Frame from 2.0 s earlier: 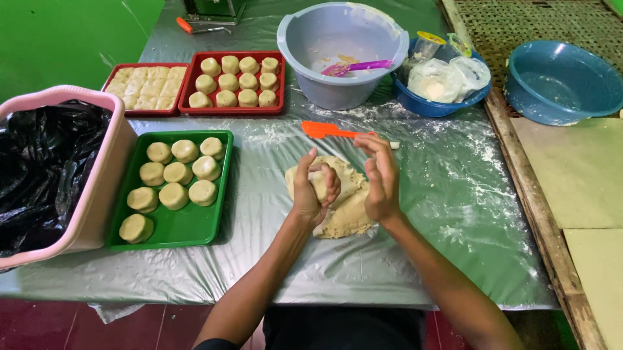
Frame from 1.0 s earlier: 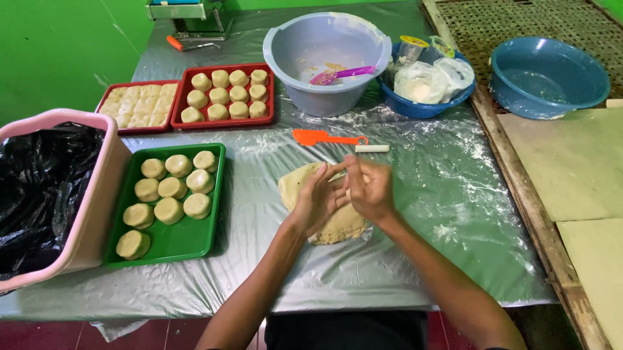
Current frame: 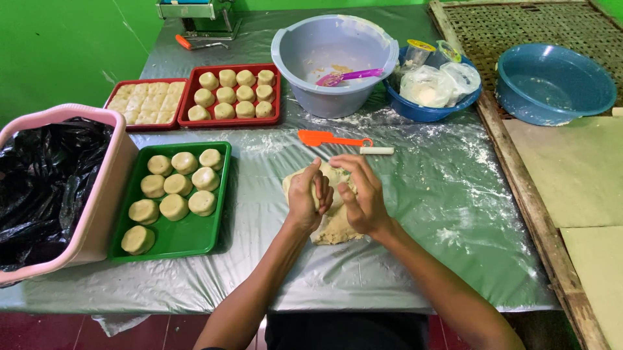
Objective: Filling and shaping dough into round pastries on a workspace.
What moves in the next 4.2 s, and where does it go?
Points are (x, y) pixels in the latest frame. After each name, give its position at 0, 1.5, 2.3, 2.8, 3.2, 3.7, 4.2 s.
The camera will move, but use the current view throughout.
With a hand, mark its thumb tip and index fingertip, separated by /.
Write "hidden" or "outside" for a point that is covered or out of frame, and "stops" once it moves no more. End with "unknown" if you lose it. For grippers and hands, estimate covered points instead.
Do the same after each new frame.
small round dough piece: (315, 192) (357, 175) (339, 186) (335, 176) (340, 180) (370, 187) hidden
left hand: (313, 158)/(318, 197) (357, 182)/(358, 196) (351, 184)/(347, 186) (347, 178)/(348, 169) (349, 177)/(352, 178) (363, 197)/(368, 198) (343, 161)/(347, 164)
right hand: (341, 183)/(327, 163) (340, 178)/(346, 164) (328, 192)/(327, 169) (344, 167)/(329, 163) (343, 197)/(329, 167) (383, 157)/(361, 188) (350, 177)/(329, 183)

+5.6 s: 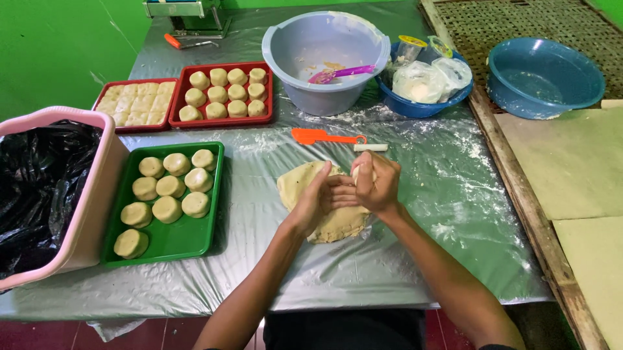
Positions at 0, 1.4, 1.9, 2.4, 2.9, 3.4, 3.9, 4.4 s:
small round dough piece: (362, 176) hidden (340, 183) (324, 181) (340, 177) (358, 172) (346, 181) (341, 180)
left hand: (324, 162)/(358, 182) (302, 167)/(337, 162) (330, 156)/(334, 139) (323, 146)/(331, 171) (303, 149)/(348, 162) (361, 167)/(365, 170) (352, 184)/(348, 185) (356, 187)/(347, 170)
right hand: (362, 157)/(353, 174) (320, 184)/(319, 166) (344, 159)/(331, 178) (336, 184)/(345, 136) (318, 177)/(320, 164) (372, 152)/(339, 162) (324, 187)/(325, 166) (319, 184)/(326, 153)

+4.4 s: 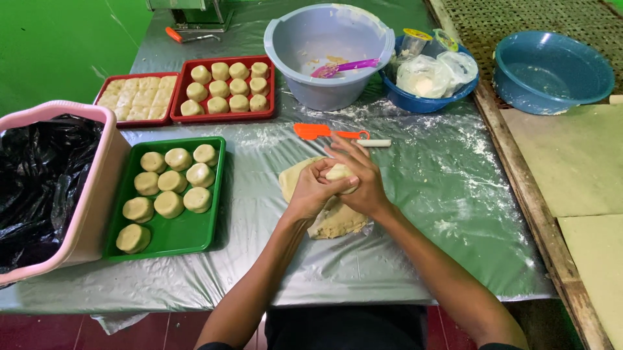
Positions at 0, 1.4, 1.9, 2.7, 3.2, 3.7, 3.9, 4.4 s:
left hand: (356, 183)/(347, 165) (354, 188)/(350, 180) (353, 191)/(349, 174) (360, 182)/(356, 174) (353, 177)/(339, 157) (350, 177)/(333, 156) (346, 177)/(326, 153) (356, 182)/(334, 152)
right hand: (319, 180)/(325, 148) (325, 184)/(324, 168) (325, 178)/(327, 156) (335, 172)/(346, 171) (329, 182)/(337, 174) (330, 187)/(332, 181) (326, 196)/(324, 170) (333, 185)/(337, 168)

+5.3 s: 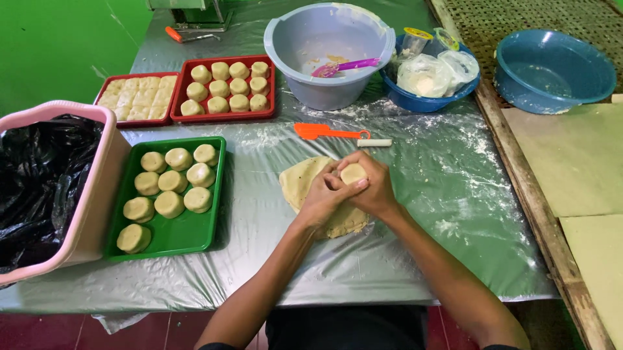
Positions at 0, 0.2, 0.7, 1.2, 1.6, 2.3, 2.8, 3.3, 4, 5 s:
small round dough piece: (353, 175) (345, 169) (343, 176) (345, 182) (345, 184) (343, 180) (338, 174) (337, 168) (333, 164) (335, 175)
left hand: (363, 182)/(347, 162) (349, 173)/(336, 155) (350, 177)/(333, 152) (354, 178)/(341, 155) (358, 185)/(339, 153) (348, 176)/(331, 153) (346, 174)/(328, 151) (353, 172)/(339, 153) (332, 158)/(332, 156) (345, 170)/(344, 166)
right hand: (334, 179)/(338, 168) (334, 185)/(334, 152) (327, 186)/(330, 169) (333, 181)/(335, 177) (326, 185)/(332, 181) (329, 190)/(330, 175) (331, 188)/(329, 164) (335, 179)/(334, 148) (329, 175)/(332, 150) (327, 188)/(328, 160)

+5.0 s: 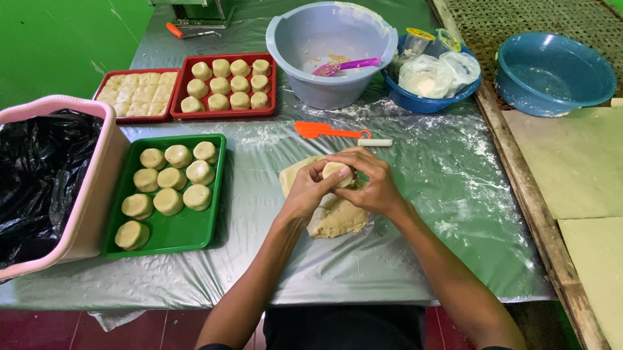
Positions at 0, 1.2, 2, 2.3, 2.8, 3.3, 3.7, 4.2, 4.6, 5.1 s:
small round dough piece: (337, 174) (338, 174) (344, 180) (342, 180) (348, 176) (353, 174) (345, 173) (341, 172) (342, 164) (338, 168)
left hand: (347, 169)/(345, 164) (342, 173)/(340, 166) (343, 178)/(343, 175) (348, 181)/(346, 174) (349, 180)/(345, 169) (351, 175)/(352, 170) (344, 171)/(343, 165) (341, 166)/(350, 163) (352, 173)/(337, 148) (342, 169)/(337, 162)
right hand: (328, 187)/(330, 159) (331, 191)/(332, 162) (326, 195)/(324, 169) (330, 199)/(324, 168) (331, 182)/(329, 162) (339, 178)/(339, 161) (331, 188)/(331, 156) (328, 194)/(327, 160) (341, 169)/(336, 149) (332, 182)/(331, 156)

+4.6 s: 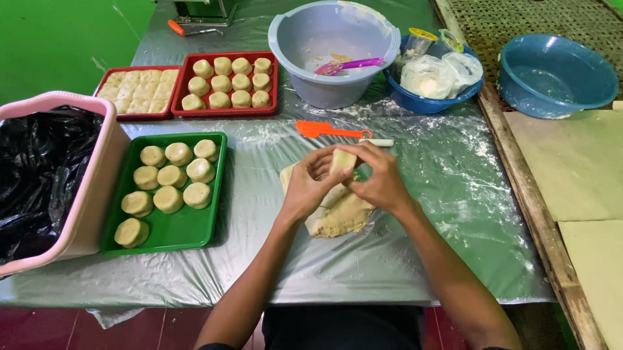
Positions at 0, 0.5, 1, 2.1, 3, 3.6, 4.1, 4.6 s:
left hand: (352, 172)/(337, 148) (343, 168)/(338, 162) (337, 161)/(344, 165) (346, 165)/(335, 156) (344, 165)/(340, 158) (341, 162)/(339, 161) (353, 167)/(349, 166) (348, 168)/(347, 167)
right hand: (342, 169)/(336, 148) (333, 181)/(332, 155) (339, 188)/(331, 153) (346, 154)/(343, 143) (331, 186)/(329, 152) (332, 177)/(336, 149) (339, 172)/(334, 150) (336, 183)/(331, 158)

